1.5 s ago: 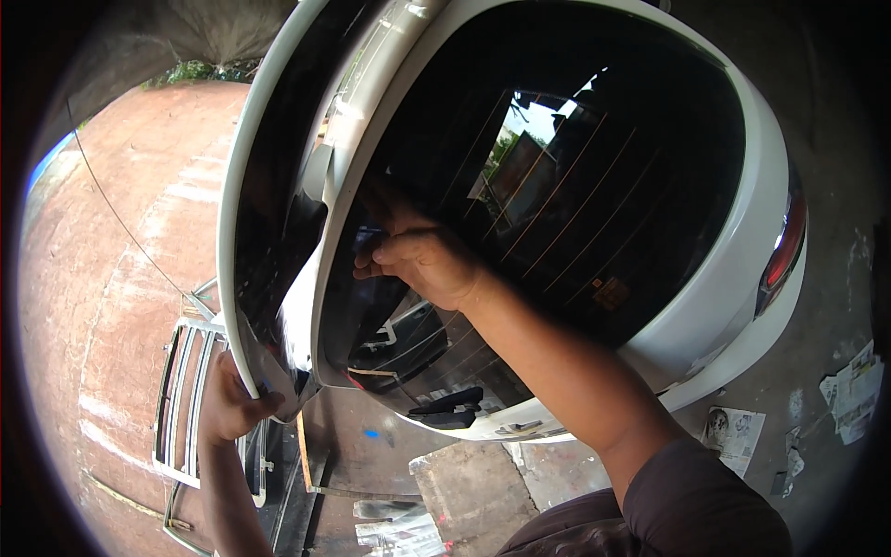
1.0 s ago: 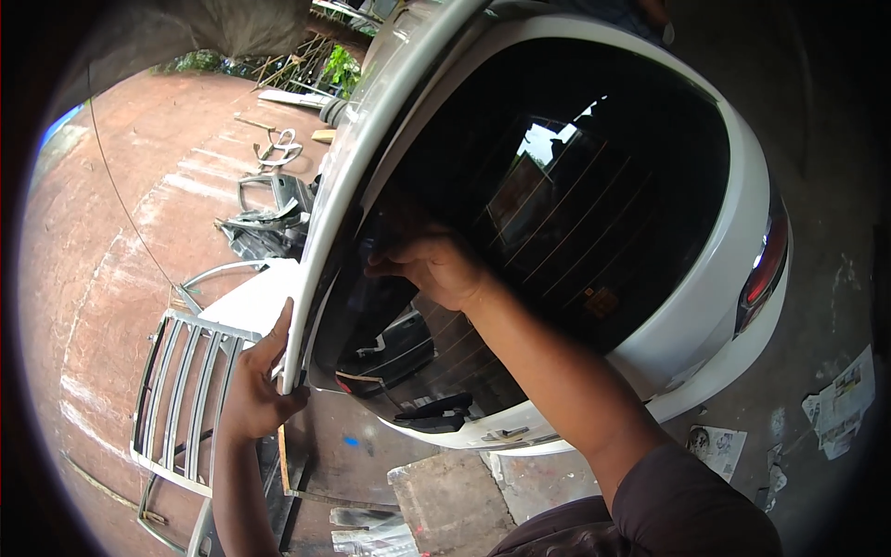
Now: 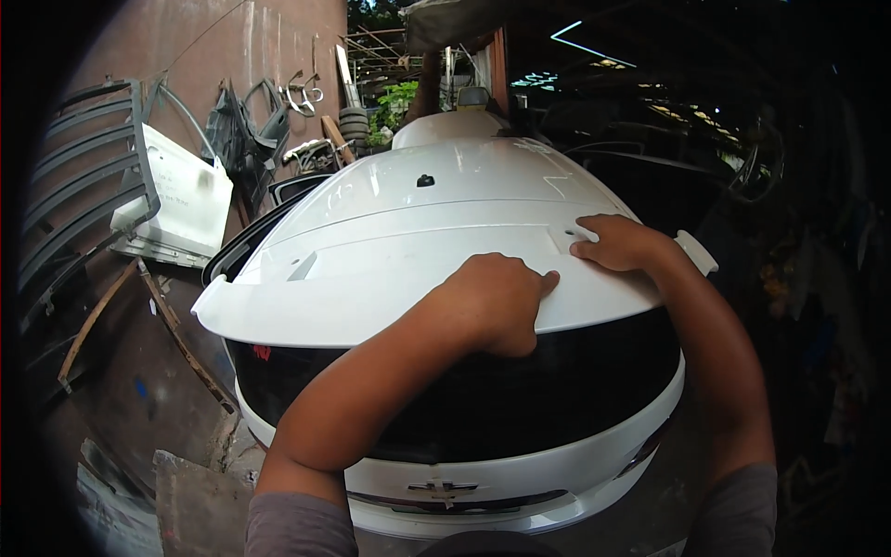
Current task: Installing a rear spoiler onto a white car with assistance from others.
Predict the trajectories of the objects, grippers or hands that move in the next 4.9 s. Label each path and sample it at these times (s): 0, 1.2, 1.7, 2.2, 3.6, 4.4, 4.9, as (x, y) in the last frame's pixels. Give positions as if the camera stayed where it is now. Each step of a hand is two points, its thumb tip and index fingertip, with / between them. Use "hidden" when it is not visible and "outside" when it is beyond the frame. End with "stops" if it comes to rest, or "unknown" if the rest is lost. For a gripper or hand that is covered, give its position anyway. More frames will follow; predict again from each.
white rear spoiler: (439, 278) (426, 304) (431, 293) (432, 296) (438, 12) (439, 248) (449, 297)
left hand: (511, 327)/(543, 279) (305, 283)/(300, 261) (313, 278)/(299, 273) (314, 280)/(300, 270) (425, 513)/(431, 506) (338, 450)/(341, 432) (283, 359)/(281, 332)
right hand: (577, 249)/(584, 226) (579, 246)/(583, 229) (577, 248)/(581, 232) (578, 248)/(582, 230) (660, 136)/(654, 132) (637, 230)/(629, 212) (589, 242)/(589, 224)

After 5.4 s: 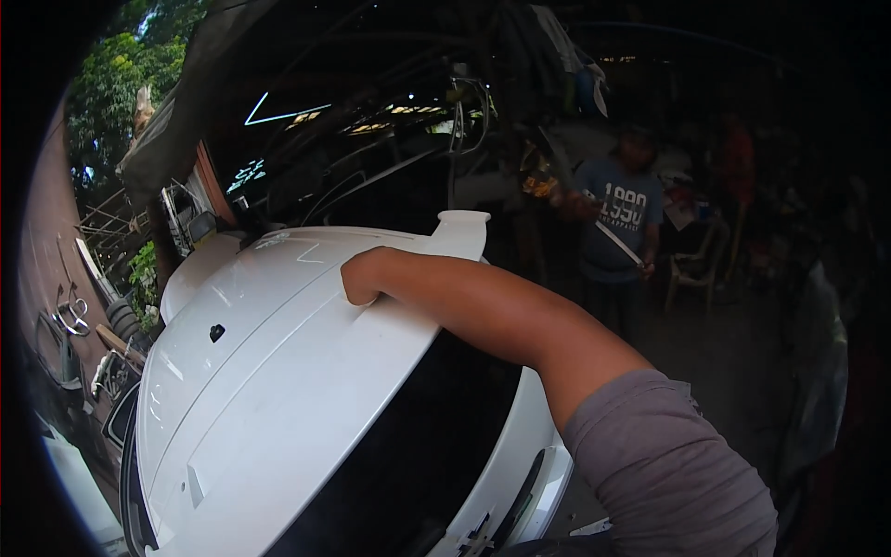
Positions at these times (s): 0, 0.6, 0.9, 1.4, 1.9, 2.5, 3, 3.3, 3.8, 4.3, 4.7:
white rear spoiler: (313, 404) (326, 376) (337, 373) (338, 364) (345, 357) (328, 364) (301, 403) (302, 436) (290, 442) (295, 451) (290, 452)
pair of bent metal brackets: (617, 242) (617, 242) (617, 242) (617, 242) (617, 242) (578, 256) (605, 346) (538, 459) (430, 530) stops
left hand: (245, 546)/(219, 545) outside (260, 545)/(214, 506) (258, 548)/(238, 491) outside/(237, 496) outside/(230, 490) (243, 542)/(233, 481) (263, 520)/(243, 470) (279, 521)/(259, 497) stops
right hand: (366, 292)/(367, 290) (357, 303)/(358, 302) (351, 300)/(352, 294) (355, 298)/(353, 283) (546, 263)/(555, 237) (584, 267)/(581, 274) (641, 360)/(621, 368) (584, 492)/(570, 492) (489, 554)/(481, 549) stops

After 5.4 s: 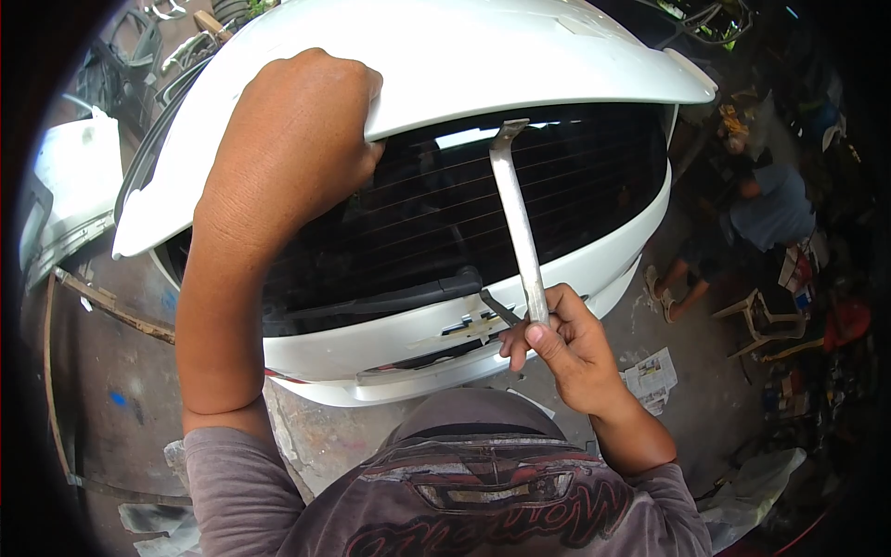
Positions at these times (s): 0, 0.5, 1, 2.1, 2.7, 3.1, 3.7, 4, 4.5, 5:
white rear spoiler: (425, 72) (419, 76) (420, 75) (415, 72) (517, 42) (517, 39) (475, 37) (460, 40) (428, 42) (438, 43)
pair of bent metal brackets: (523, 244) (516, 241) (514, 237) (507, 229) (698, 328) (733, 365) (578, 395) (522, 325) (517, 280) (538, 251)
left hand: (347, 144)/(351, 99) (346, 137)/(351, 90) (347, 136)/(352, 89) (342, 139)/(341, 106) (310, 151)/(328, 81) (307, 147)/(325, 75) (343, 122)/(351, 71) (343, 127)/(347, 82) (353, 116)/(355, 76) (349, 122)/(356, 78)
right hand: (532, 326)/(519, 313) (527, 322)/(515, 310) (525, 321)/(514, 308) (520, 309)/(508, 298) (644, 395)/(630, 382) (717, 382)/(706, 369) (597, 369)/(575, 377) (533, 364)/(515, 366) (517, 339)/(496, 342) (528, 314)/(504, 315)

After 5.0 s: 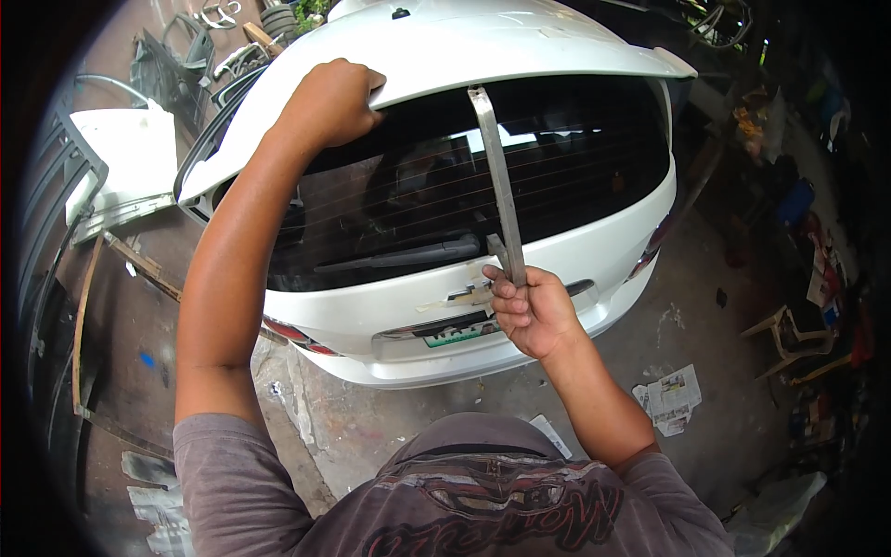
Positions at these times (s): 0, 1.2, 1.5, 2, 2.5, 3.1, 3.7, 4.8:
white rear spoiler: (432, 56) (423, 59) (416, 64) (461, 58) (487, 53) (487, 52) (487, 50) (433, 58)
pair of bent metal brackets: (504, 202) (493, 198) (498, 197) (485, 204) (451, 208) (424, 211) (470, 208) (611, 334)
left hand: (369, 114)/(375, 83) (372, 114)/(376, 88) (374, 113)/(374, 91) (371, 120)/(369, 100) (330, 126)/(345, 83) (329, 125)/(346, 81) (328, 126)/(345, 82) (364, 113)/(373, 76)
right hand: (512, 271)/(490, 270) (502, 268)/(483, 268) (504, 272)/(484, 271) (496, 271)/(478, 271) (472, 267)/(463, 274) (456, 273)/(436, 280) (459, 277)/(449, 286) (640, 366)/(614, 398)

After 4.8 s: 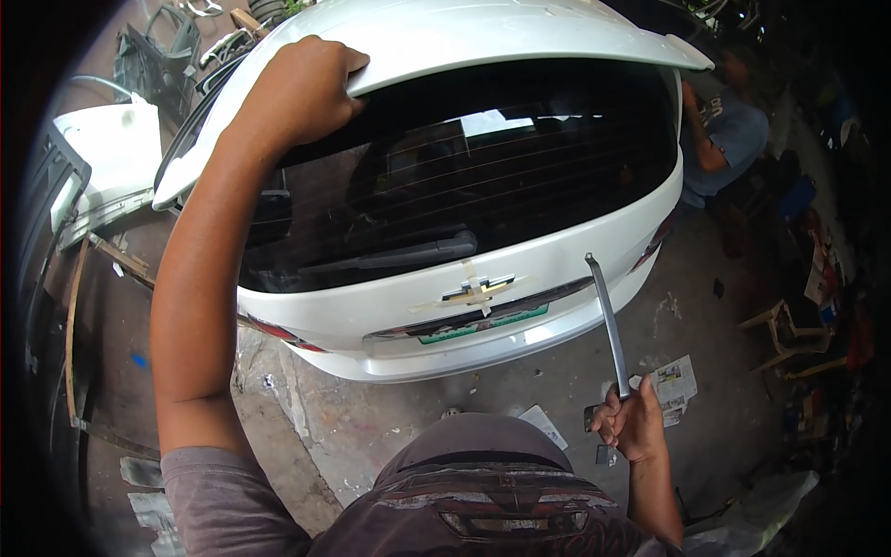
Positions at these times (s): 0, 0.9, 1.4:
pair of bent metal brackets: (614, 341) (596, 258) (500, 177)
left hand: (345, 103)/(356, 61) (346, 97)/(333, 86) (349, 92)/(352, 68)
right hand: (643, 375)/(616, 408) (576, 335)/(549, 336) (502, 273)/(485, 280)

